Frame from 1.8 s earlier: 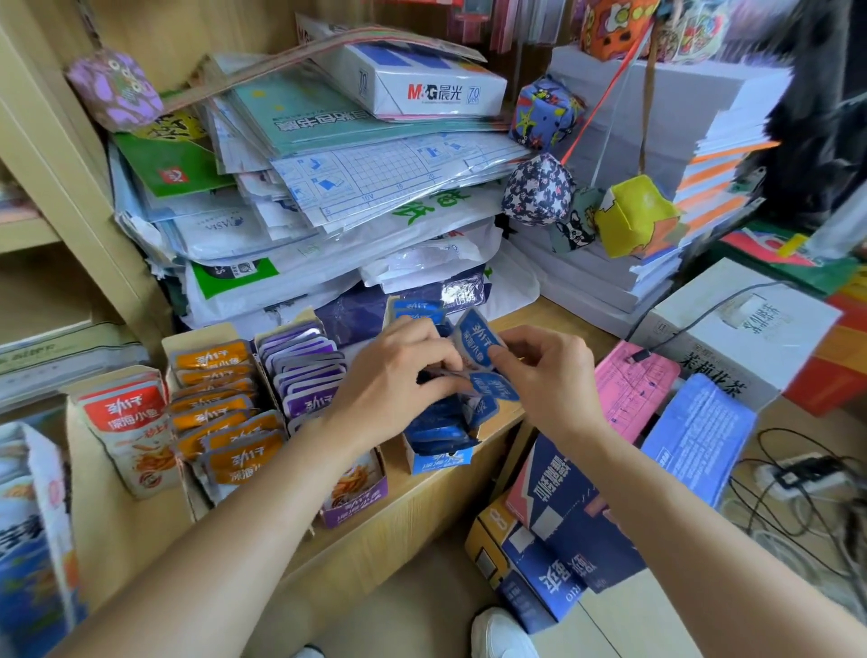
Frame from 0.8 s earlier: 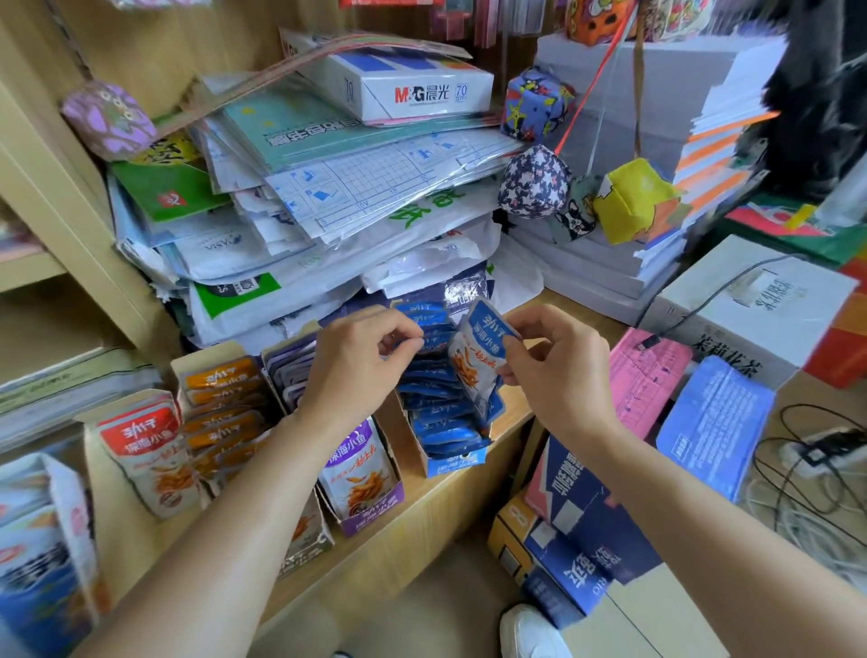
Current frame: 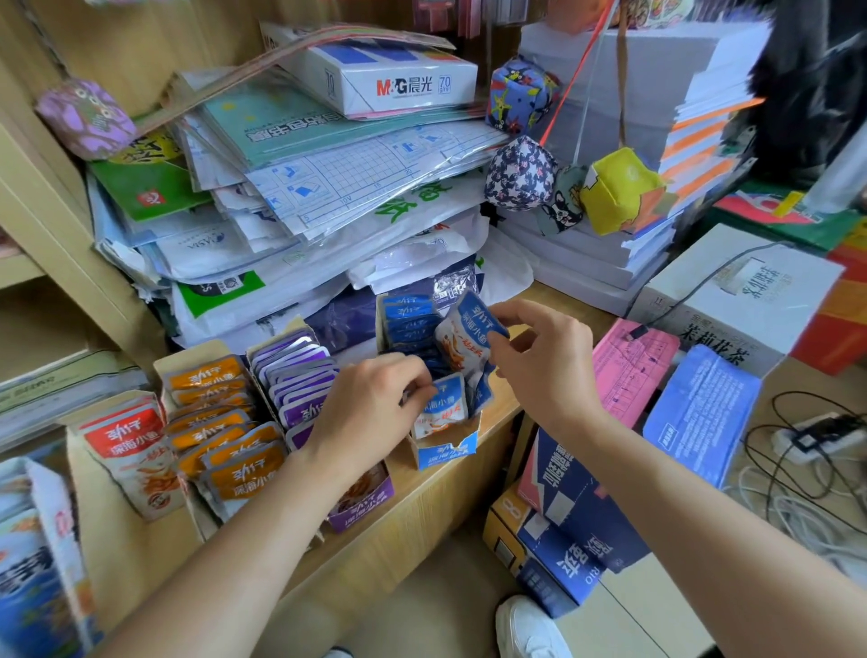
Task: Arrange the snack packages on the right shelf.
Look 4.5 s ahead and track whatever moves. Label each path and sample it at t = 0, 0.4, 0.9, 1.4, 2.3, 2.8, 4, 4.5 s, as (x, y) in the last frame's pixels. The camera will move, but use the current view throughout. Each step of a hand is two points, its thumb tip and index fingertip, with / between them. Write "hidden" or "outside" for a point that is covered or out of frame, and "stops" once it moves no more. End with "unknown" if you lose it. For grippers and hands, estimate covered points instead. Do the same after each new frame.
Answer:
blue and white snack packet: (467, 335) (472, 334) (498, 344) (470, 398) (445, 406) (445, 407) hidden hidden
blue and white snack packet: hidden hidden (463, 342) (463, 342) (460, 341) (479, 314) (462, 387) (454, 392)
left hand: (431, 391)/(423, 388) (433, 417)/(447, 402) (431, 409)/(428, 385) (429, 399)/(427, 378) (444, 400)/(432, 385) (443, 400)/(431, 387) (428, 377)/(429, 355) (396, 341)/(390, 350)
right hand: (497, 332)/(487, 314) (513, 333)/(505, 320) (554, 323)/(533, 313) (505, 382)/(496, 375) (466, 347)/(500, 321) (496, 323)/(497, 317) (486, 386)/(483, 375) (471, 396)/(494, 341)

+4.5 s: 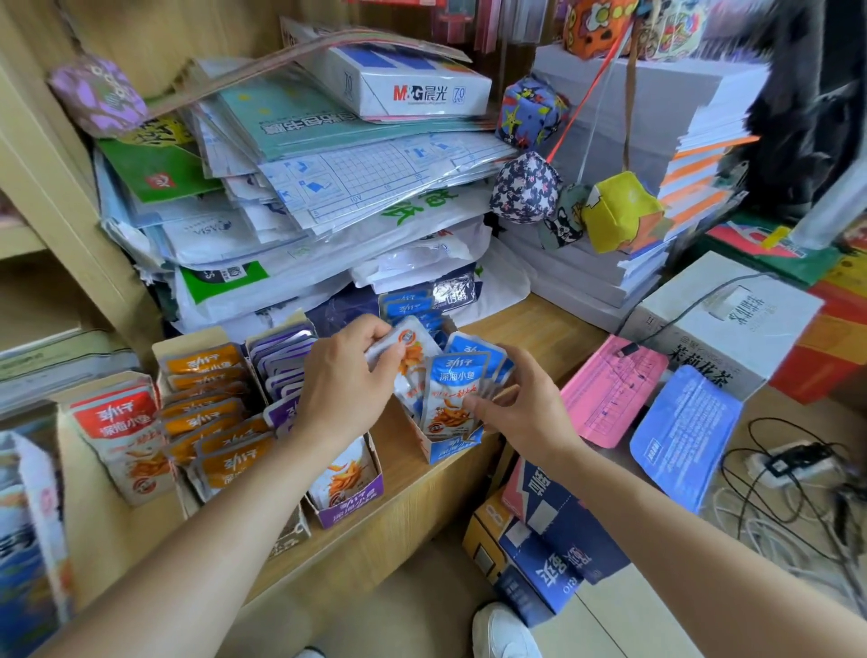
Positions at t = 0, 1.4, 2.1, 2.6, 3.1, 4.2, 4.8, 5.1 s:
blue and white snack packet: hidden hidden hidden hidden hidden (496, 305) (497, 328) (468, 373)
left hand: (398, 341)/(391, 349) (446, 394)/(413, 398) (438, 388)/(428, 371) (445, 404)/(426, 368) (430, 405)/(441, 360) (430, 395)/(430, 362) (442, 385)/(432, 355) (437, 393)/(441, 351)
right hand: (466, 400)/(491, 348) (468, 404)/(487, 362) (463, 394)/(477, 358) (474, 406)/(481, 339) (497, 403)/(476, 376) (531, 323)/(532, 329) (510, 375)/(506, 375) (478, 402)/(484, 399)

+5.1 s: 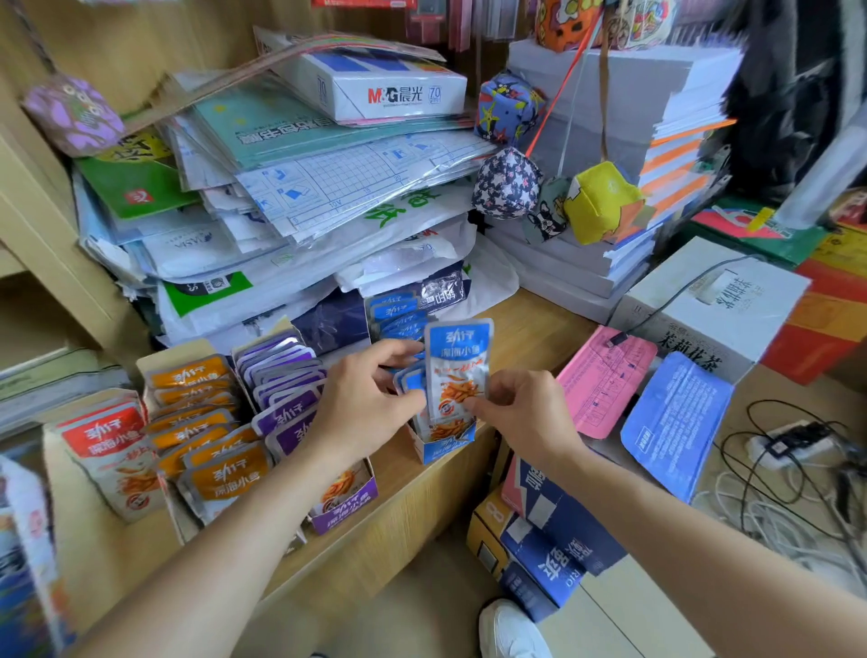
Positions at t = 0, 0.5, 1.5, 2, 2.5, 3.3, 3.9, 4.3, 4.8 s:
blue and white snack packet: (457, 372) (449, 399) hidden hidden hidden hidden hidden hidden hidden
left hand: (425, 393)/(427, 351) (438, 408)/(430, 361) (435, 418)/(438, 386) (422, 381)/(421, 382) (424, 378)/(433, 368) (409, 364)/(414, 356) (426, 393)/(435, 367) (424, 374)/(423, 372) (411, 373)/(422, 365)
right hand: (468, 400)/(474, 396) (461, 425)/(470, 390) (491, 448)/(476, 407) (487, 444)/(469, 409) (474, 429)/(461, 363) (472, 424)/(453, 380) (474, 426)/(458, 369) (467, 408)/(456, 371) (469, 404)/(452, 349)

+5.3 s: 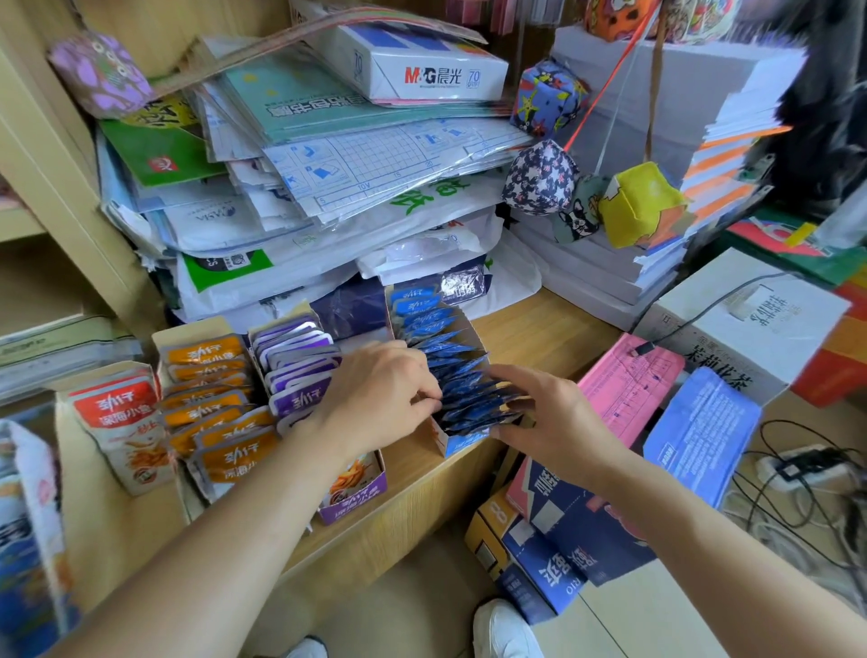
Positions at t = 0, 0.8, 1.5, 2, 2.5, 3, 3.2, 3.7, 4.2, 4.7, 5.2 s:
left hand: (446, 398)/(446, 394) (430, 370)/(430, 354) (436, 356)/(438, 352) (416, 347)/(414, 332) (416, 316)/(412, 319) (399, 313)/(403, 304) (414, 322)/(408, 303) (398, 314)/(394, 322) (414, 344)/(408, 324) (424, 381)/(429, 361) (440, 390)/(437, 378)
right hand: (490, 430)/(484, 363) (502, 352)/(493, 339) (467, 372)/(462, 365) (478, 342)/(471, 336) (465, 331)/(460, 329) (459, 324)/(454, 312) (462, 330)/(454, 323) (450, 327)/(443, 323) (461, 321)/(443, 299) (467, 377)/(457, 328) (478, 407)/(461, 363)

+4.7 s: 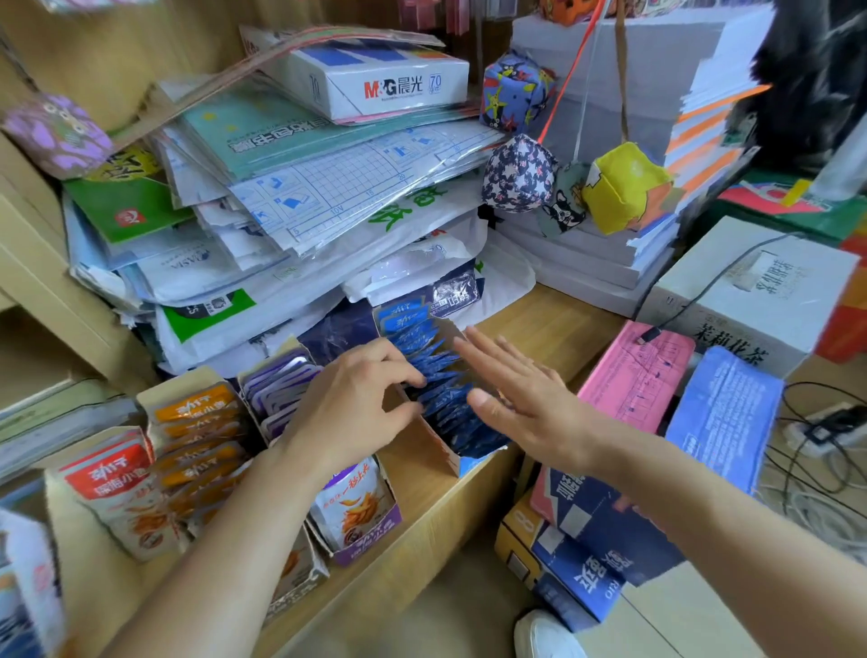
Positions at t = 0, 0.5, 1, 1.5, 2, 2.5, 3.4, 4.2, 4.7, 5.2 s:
left hand: (425, 402)/(428, 380) (442, 410)/(438, 397) (436, 391)/(436, 399) (444, 404)/(439, 400) (446, 383)/(456, 385) (447, 405)/(441, 401) (432, 404)/(447, 411) (447, 418)/(437, 419) (463, 417)/(458, 405) (447, 404)/(452, 400)
right hand: (468, 394)/(451, 344) (483, 425)/(460, 379) (497, 438)/(473, 412) (488, 444)/(481, 367) (495, 393)/(474, 374) (496, 406)/(465, 378) (511, 426)/(499, 408) (509, 429)/(501, 414) (517, 413)/(507, 393) (521, 418)/(507, 403)

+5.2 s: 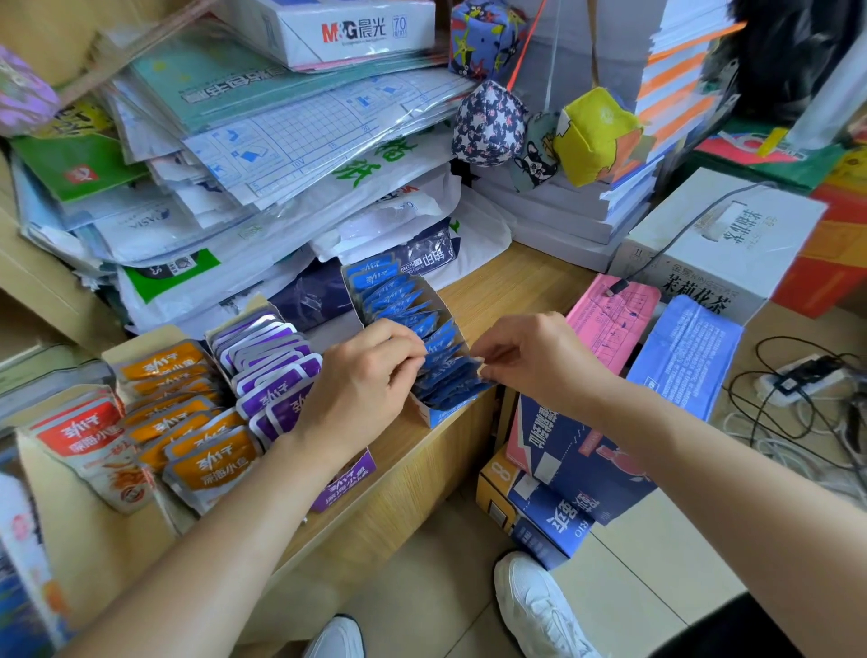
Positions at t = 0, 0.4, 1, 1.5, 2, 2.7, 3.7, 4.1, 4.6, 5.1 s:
blue snack display box: (413, 341) (413, 341) (413, 341) (413, 341) (413, 341) (412, 341) (415, 344) (380, 363) (358, 375) (346, 379)
left hand: (414, 356)/(419, 352) (415, 355)/(428, 348) (437, 394)/(434, 385) (352, 325)/(357, 304) (368, 321)/(363, 282) (380, 332)/(379, 334) (388, 328)/(375, 339) (346, 334)/(332, 346) (314, 459)/(272, 379) (296, 465)/(243, 402)
right hand: (488, 369)/(474, 355) (481, 350)/(476, 352) (488, 376)/(481, 357) (423, 384)/(424, 306) (391, 399)/(391, 322) (442, 342)/(426, 308) (444, 307)/(421, 292) (413, 322)/(393, 313) (380, 332)/(350, 361) (334, 406)/(349, 320)

